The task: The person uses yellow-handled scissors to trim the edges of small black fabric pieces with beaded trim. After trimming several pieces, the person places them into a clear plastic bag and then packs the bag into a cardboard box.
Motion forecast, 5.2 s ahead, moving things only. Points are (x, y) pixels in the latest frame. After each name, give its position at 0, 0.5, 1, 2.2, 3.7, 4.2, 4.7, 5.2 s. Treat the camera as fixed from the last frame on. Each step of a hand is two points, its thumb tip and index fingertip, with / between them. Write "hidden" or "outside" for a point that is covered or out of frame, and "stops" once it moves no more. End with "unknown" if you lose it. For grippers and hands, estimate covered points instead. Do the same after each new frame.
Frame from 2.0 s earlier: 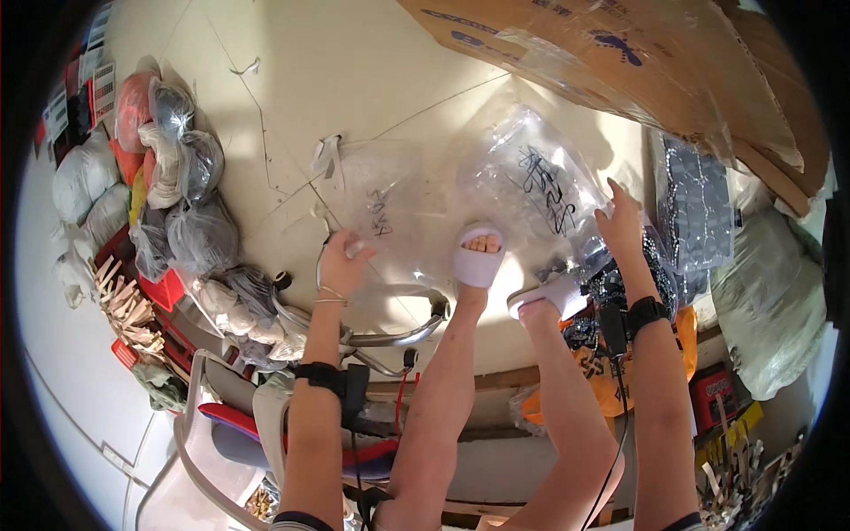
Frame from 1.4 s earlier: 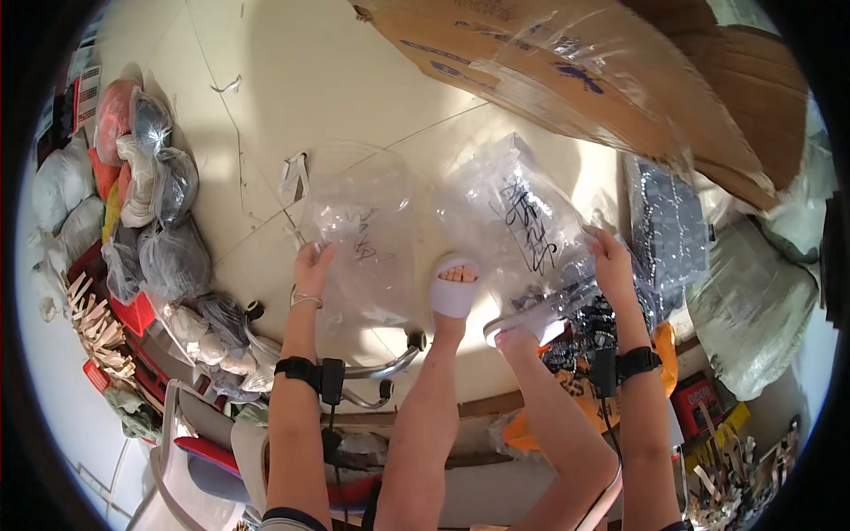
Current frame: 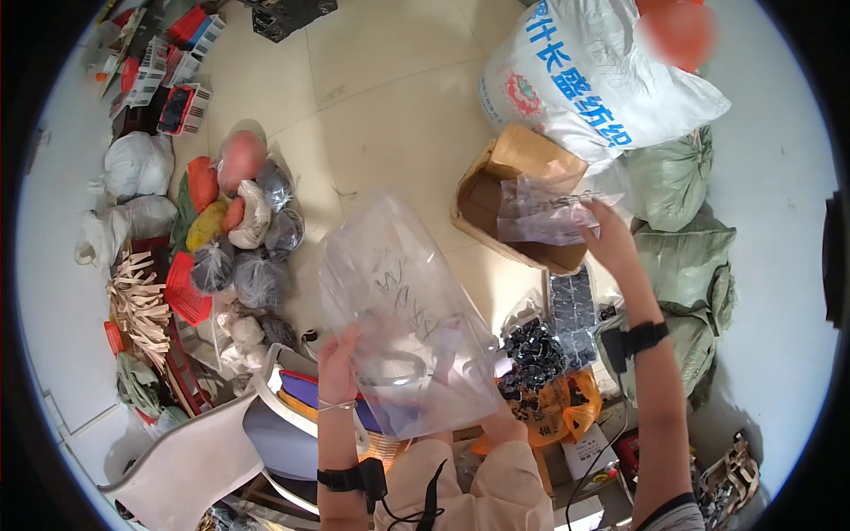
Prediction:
clear plastic bag with thin handwriting: (402, 312) (456, 264) (537, 202) (531, 228) stops
clear plastic bag with bold black writing: (555, 210) (521, 214) (521, 214) (521, 214) (521, 214) hidden hidden hidden
pile of black beaded bows on plastic: (531, 356) (531, 356) (531, 356) (531, 356) (531, 356) (531, 356) (518, 343) (517, 343)
left hand: (349, 330)/(358, 328) (392, 284)/(401, 282) (490, 218)/(496, 226) (492, 372)/(486, 363) (557, 397)/(544, 382) (489, 351)/(480, 342) (476, 342)/(474, 328) (485, 351)/(477, 339)
right hand: (584, 229)/(585, 198) (588, 271)/(595, 249) (616, 359)/(617, 342) (510, 490)/(508, 484) (476, 479)/(474, 473) (479, 406)/(483, 407) (492, 376)/(502, 400) (493, 373)/(507, 390)

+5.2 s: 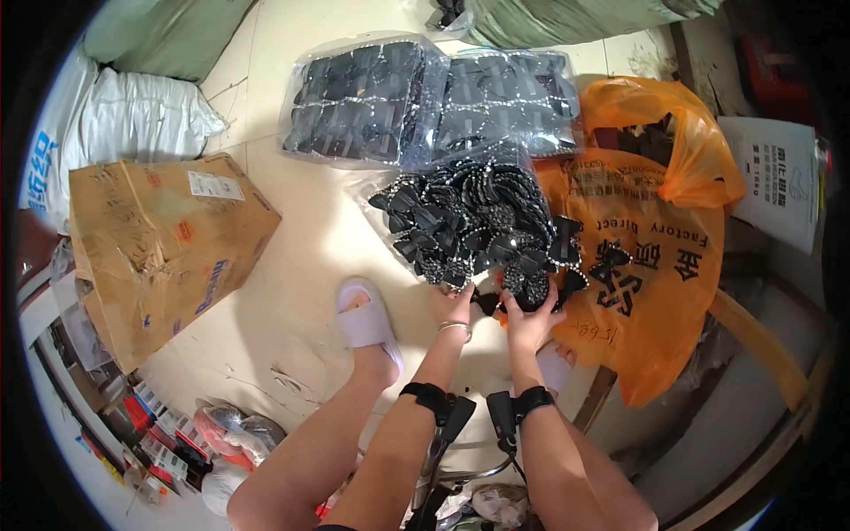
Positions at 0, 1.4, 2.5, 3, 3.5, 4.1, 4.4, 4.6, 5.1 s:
pile of black beaded bows on plastic: (471, 223) (420, 233) (374, 228) (376, 228) (375, 226) (359, 217) stops
single black beaded bow: (610, 262) (610, 262) (493, 269) (421, 244) (421, 244) hidden hidden hidden hidden
left hand: (471, 285)/(450, 283) (320, 251)/(323, 250) (378, 298)/(375, 296) (362, 283)/(380, 273) (369, 296)/(371, 288) (317, 255)/(320, 252) (328, 257)/(326, 258) (325, 270)/(327, 262) (85, 455)/(83, 449)
right hand: (508, 297)/(561, 281) (355, 253)/(387, 199) (489, 275)/(519, 244) (450, 247)/(461, 233) (415, 282)/(446, 242) (381, 244)/(404, 232) (427, 325)/(436, 299) (483, 382)/(479, 359) outside

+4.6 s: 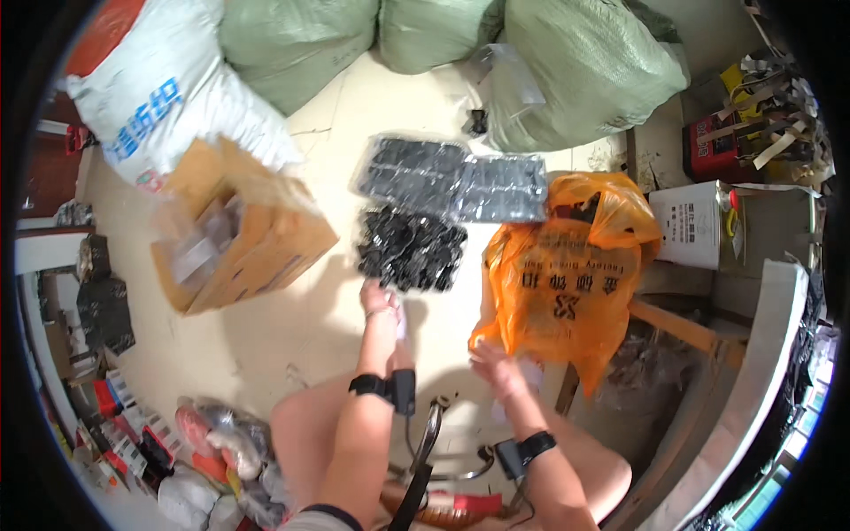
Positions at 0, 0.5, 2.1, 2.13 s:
left hand: (377, 278)/(373, 276) (133, 354)/(137, 346) outside/(658, 524) outside/(657, 526)
right hand: (483, 347)/(478, 341) (572, 476)/(572, 450) outside outside

